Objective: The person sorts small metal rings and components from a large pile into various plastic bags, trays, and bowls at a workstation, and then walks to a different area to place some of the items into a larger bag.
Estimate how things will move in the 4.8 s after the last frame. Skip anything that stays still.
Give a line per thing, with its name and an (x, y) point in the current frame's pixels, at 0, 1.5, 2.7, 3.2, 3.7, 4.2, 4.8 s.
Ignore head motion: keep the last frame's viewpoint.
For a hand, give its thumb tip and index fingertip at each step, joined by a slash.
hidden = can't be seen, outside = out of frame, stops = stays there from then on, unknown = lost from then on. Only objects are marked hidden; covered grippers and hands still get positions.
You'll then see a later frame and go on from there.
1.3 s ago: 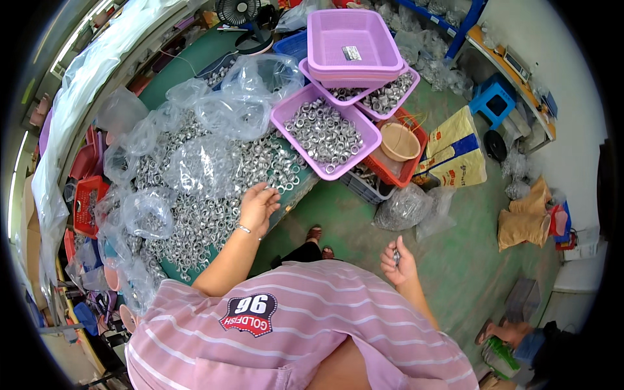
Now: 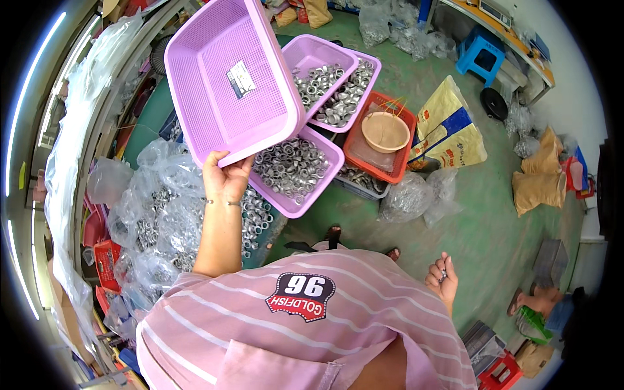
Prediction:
empty purple plastic basket: (234, 80) (516, 141) (475, 25) (410, 1) outside outside outside
handful of small metal parts: (444, 274) (554, 205) (533, 60) hidden hidden hidden outside
left hand: (226, 151)/(233, 139) (489, 167)/(481, 161) (476, 52)/(469, 52) (430, 27)/(423, 31) outside/(338, 2) outside (220, 2)/(220, 5)
right hand: (452, 257)/(445, 255) (559, 199)/(557, 186) (528, 53)/(530, 55) outside outside outside outside

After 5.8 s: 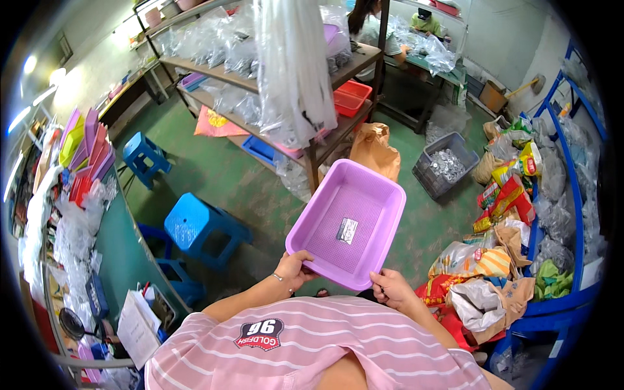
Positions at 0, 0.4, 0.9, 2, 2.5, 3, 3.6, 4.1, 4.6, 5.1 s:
empty purple plastic basket: (347, 224) (370, 158) (367, 129) (352, 91) (352, 91) hidden hidden hidden hidden hidden
handful of small metal parts: hidden hidden hidden hidden (377, 131) (307, 204) (216, 199) (157, 190) (123, 190) (93, 178)
left hand: (311, 257)/(313, 248) (345, 188)/(344, 185) (358, 153)/(356, 158) (374, 138)/(377, 140) (313, 192)/(314, 193) (266, 309)/(268, 307) (225, 314)/(228, 312) (178, 287)/(180, 285) (147, 289)/(150, 288) (141, 282)/(142, 282)
right hand: (372, 272)/(374, 279) (396, 197)/(398, 202) (383, 92)/(378, 88) (431, 153)/(429, 155) (374, 119)/(363, 119) (291, 198)/(297, 202) (208, 199)/(210, 202) (152, 191)/(152, 194) (118, 191)/(119, 196) (89, 180)/(90, 185)

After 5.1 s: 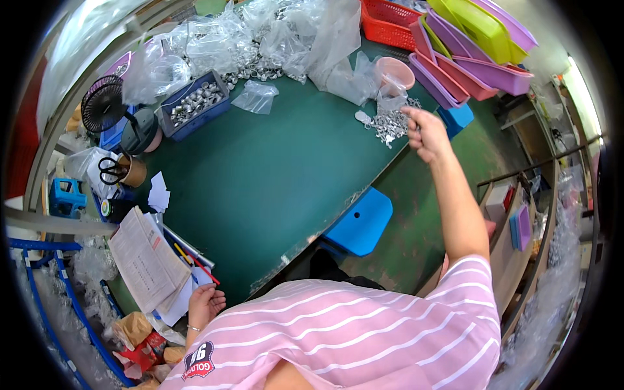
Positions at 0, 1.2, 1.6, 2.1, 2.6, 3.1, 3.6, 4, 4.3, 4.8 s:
left hand: (212, 289)/(214, 286) (251, 261)/(253, 258) (254, 269)/(256, 266) (258, 273)/(259, 270) (248, 313)/(249, 308) (280, 374)/(282, 372) (282, 382)/(284, 380) (274, 382)/(276, 380) outside outside
right hand: (411, 112)/(401, 110) (376, 77)/(375, 78) (368, 84)/(367, 83) (368, 64)/(365, 63) (332, 197)/(330, 194) (290, 315)/(283, 308) (261, 367)/(255, 362) (249, 350)/(246, 344) (245, 325)/(242, 322) (222, 370)/(220, 365)

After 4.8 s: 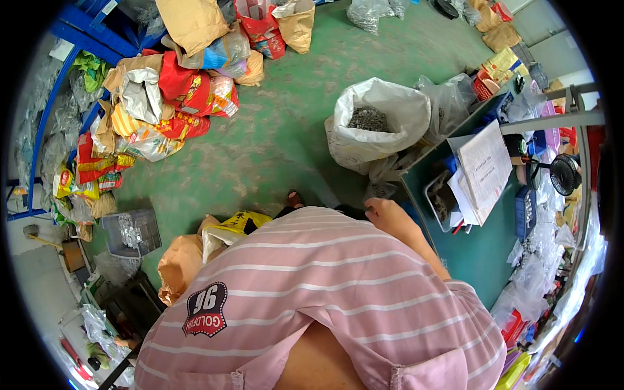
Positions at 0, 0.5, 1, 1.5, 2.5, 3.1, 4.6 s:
left hand: (224, 239)/(226, 239) (211, 207)/(214, 208) (205, 143)/(208, 144) (227, 47)/(229, 48) outside outside (512, 60)/(511, 61)
right hand: (370, 214)/(370, 208) (344, 145)/(346, 141) (380, 123)/(379, 126) (388, 113)/(386, 116) (440, 52)/(435, 53) (472, 50)/(466, 47) (460, 9)/(460, 9)

